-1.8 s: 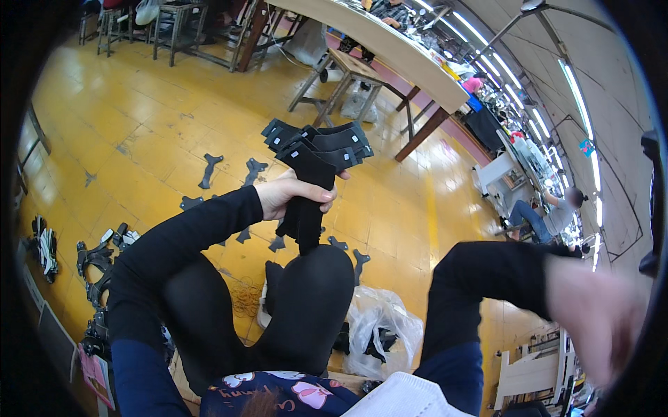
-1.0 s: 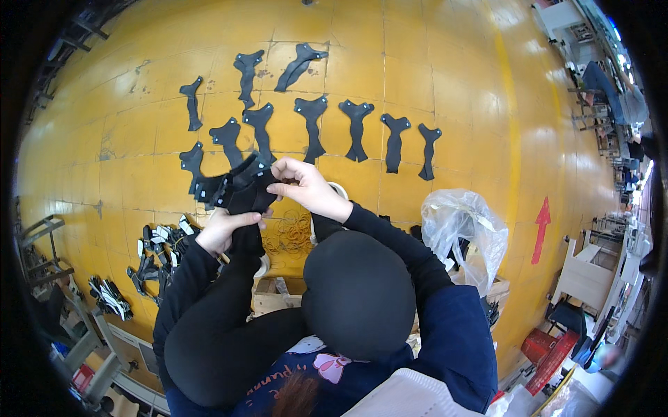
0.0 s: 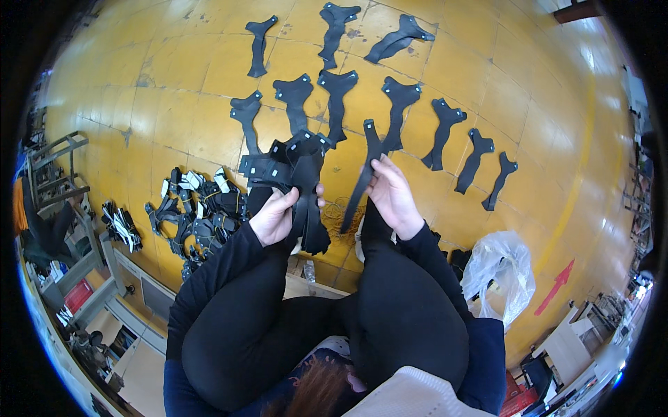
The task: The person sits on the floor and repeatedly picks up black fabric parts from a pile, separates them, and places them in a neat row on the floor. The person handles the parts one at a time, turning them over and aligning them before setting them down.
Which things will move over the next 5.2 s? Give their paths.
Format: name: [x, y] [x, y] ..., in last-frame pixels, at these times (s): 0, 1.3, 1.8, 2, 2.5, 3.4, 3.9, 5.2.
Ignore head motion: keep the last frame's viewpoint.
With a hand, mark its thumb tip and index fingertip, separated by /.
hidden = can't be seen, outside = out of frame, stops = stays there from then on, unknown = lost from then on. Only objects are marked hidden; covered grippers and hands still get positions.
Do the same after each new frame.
stack of black fabric parts: [294, 179] [300, 175] [301, 172] [296, 172] [297, 171] [297, 164] [297, 165] [271, 158]
black Y-shaped fabric part: [367, 167] [352, 129] [352, 135] [354, 134] [331, 137] [335, 97] [335, 97] hidden
left hand: [294, 190]/[316, 183] [317, 208]/[320, 197] [318, 207]/[318, 192] [314, 210]/[323, 186] [311, 216]/[321, 191] [294, 180]/[316, 170] [297, 183]/[314, 172] [267, 169]/[289, 165]
right hand: [378, 161]/[369, 153] [362, 136]/[363, 108] [362, 141]/[369, 113] [362, 141]/[362, 121] [346, 159]/[338, 146] [348, 135]/[345, 125] [329, 171]/[330, 148] [361, 59]/[354, 53]

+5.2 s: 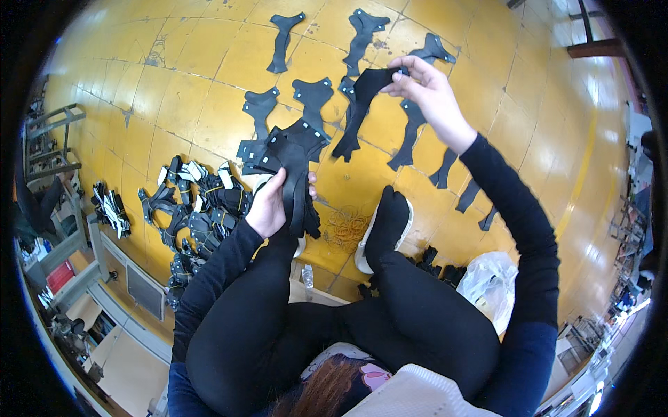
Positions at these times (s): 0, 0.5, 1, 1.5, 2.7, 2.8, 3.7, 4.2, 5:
stack of black fabric parts: [288, 162] [254, 170] [247, 165] [230, 166] [243, 171] [242, 170] [249, 173] [286, 163] [301, 180]
black Y-shaped fabric part: [361, 102] [366, 38] [321, 38] [321, 38] hidden hidden hidden hidden hidden
black Y-shaped fabric part: hidden [271, 166] [262, 163] [321, 73] [362, 45] stops
black Y-shaped fabric part: hidden hidden hidden hidden [244, 165] [244, 165] [302, 142] [391, 174] [454, 152]
left hand: [284, 173]/[305, 171] [253, 182]/[269, 174] [248, 177]/[263, 167] [238, 180]/[245, 173] [254, 188]/[258, 178] [255, 188]/[258, 178] [255, 186]/[265, 175] [293, 188]/[295, 166] [300, 204]/[305, 188]
right hand: [396, 77]/[388, 68] [385, 21]/[381, 16] [290, 113]/[285, 111] [325, 71]/[330, 66] [272, 144]/[267, 128] [269, 151]/[265, 134] [312, 150]/[319, 152] [399, 189]/[425, 136] [455, 160]/[460, 149]

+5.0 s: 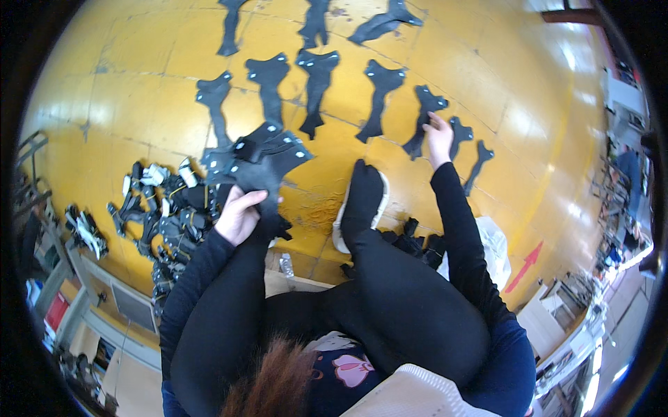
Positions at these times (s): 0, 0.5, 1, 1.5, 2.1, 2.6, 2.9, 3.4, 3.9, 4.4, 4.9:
stack of black fabric parts: [261, 167] [265, 173] [268, 181] [263, 182] [264, 180] [257, 180] [255, 178] [264, 179] [261, 182] [255, 180] [251, 181]
black Y-shaped fabric part: hidden [283, 180] [364, 126] [386, 145] [381, 148] [469, 119] [513, 149] [453, 140] stops
black Y-shaped fabric part: hidden hidden hidden hidden hidden hidden hidden hidden hidden [290, 182] [290, 165]
left hand: [264, 193]/[268, 175] [275, 198]/[278, 181] [265, 197]/[278, 182] [265, 201]/[276, 185] [265, 201]/[277, 185] [256, 200]/[265, 186] [254, 198]/[264, 185] [270, 198]/[279, 183] [272, 200]/[280, 184] [270, 204]/[278, 191] [271, 201]/[273, 184]
right hand: [426, 125]/[430, 113] [315, 168]/[314, 169] [379, 118]/[376, 115] [388, 133]/[379, 128] [386, 134]/[377, 130] [448, 114]/[446, 110] [502, 149]/[502, 140] [465, 162]/[465, 157] [350, 134]/[337, 132] [309, 186]/[300, 175] [305, 171]/[302, 164]

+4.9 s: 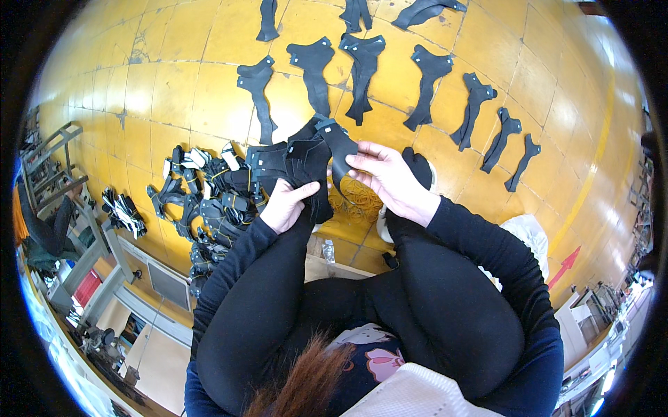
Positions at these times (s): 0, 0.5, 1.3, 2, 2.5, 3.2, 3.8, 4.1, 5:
black Y-shaped fabric part: [339, 151] [335, 157] [372, 151] [430, 130] [430, 107] [426, 8] stops
left hand: [317, 186]/[320, 169] [322, 188]/[326, 175] [310, 179]/[316, 166] [304, 179]/[310, 166] [302, 177]/[310, 166] [310, 176]/[312, 163] [311, 176]/[314, 166] [313, 178]/[318, 169] [313, 181]/[316, 168]
right hand: [354, 157]/[351, 150] [341, 168]/[334, 166] [379, 145]/[368, 144] [427, 132]/[425, 131] [436, 108]/[434, 103] [397, 78]/[389, 77] [348, 131]/[341, 119] [354, 139]/[345, 135] [332, 161]/[333, 161]

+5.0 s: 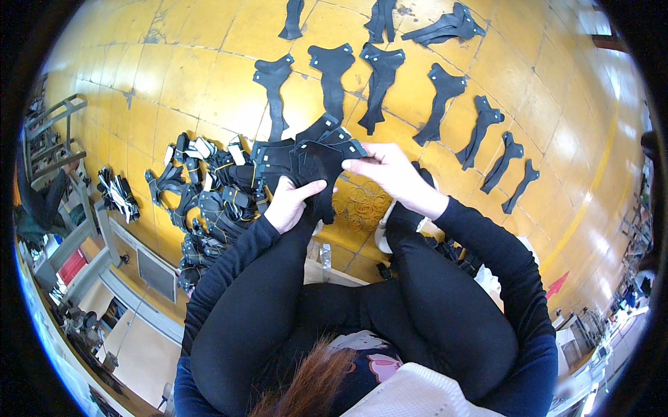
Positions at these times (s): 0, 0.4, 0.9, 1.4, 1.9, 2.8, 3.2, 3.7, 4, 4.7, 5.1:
stack of black fabric parts: [305, 162] [310, 165] [310, 164] [289, 146] [253, 145] [251, 145] [269, 149] [277, 157] [277, 157] [302, 172] [273, 165]
black Y-shaped fabric part: [330, 163] [345, 167] [408, 133] [309, 21] [244, 35] stops
black Y-shaped fabric part: hidden hidden hidden hidden hidden hidden hidden hidden hidden [257, 125] [320, 40]
left hand: [322, 185]/[326, 172] [325, 187]/[328, 173] [325, 185]/[332, 177] [298, 163]/[307, 146] [262, 166]/[270, 153] [263, 161]/[271, 149] [283, 168]/[290, 157] [296, 175]/[297, 155] [296, 176]/[294, 154] [304, 193]/[307, 174] [274, 186]/[277, 162]
right hand: [346, 167]/[345, 167] [346, 175]/[356, 189] [413, 137]/[407, 132] [332, 27]/[336, 24] [291, 56]/[286, 60] [296, 126]/[297, 125] [299, 100]/[295, 94] [281, 138]/[279, 129] [288, 142]/[291, 131] [240, 102]/[241, 99] [324, 8]/outside

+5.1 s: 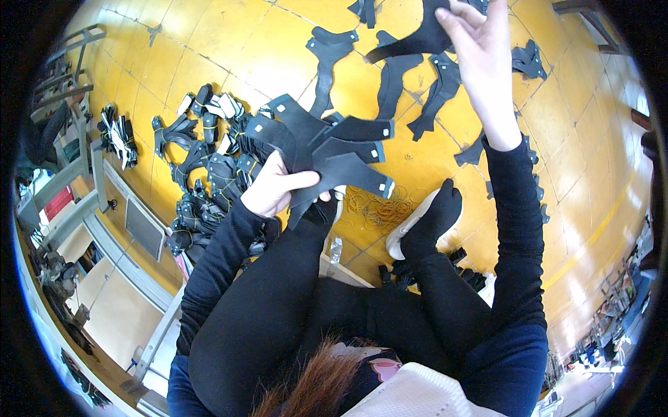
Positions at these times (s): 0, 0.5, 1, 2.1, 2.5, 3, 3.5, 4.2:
stack of black fabric parts: [318, 151] [307, 140] [356, 144] [384, 160] [379, 147] [382, 160] [378, 173] [393, 169]
black Y-shaped fabric part: [423, 36] [372, 108] [458, 121] [458, 199] [456, 190] [465, 186] [495, 189] [492, 196]
left hand: [316, 176]/[323, 148] [301, 163]/[306, 135] [351, 183]/[360, 152] [390, 193]/[388, 185] [381, 185]/[378, 156] [387, 188]/[391, 175] [388, 198]/[398, 182] [402, 203]/[405, 197]
right hand: [443, 7]/outside [373, 97]/[365, 103] [456, 137]/[464, 132] [458, 200]/[463, 195] [461, 191]/[466, 187] [474, 184]/[468, 165] [509, 193]/[514, 172] [521, 190]/[525, 177]

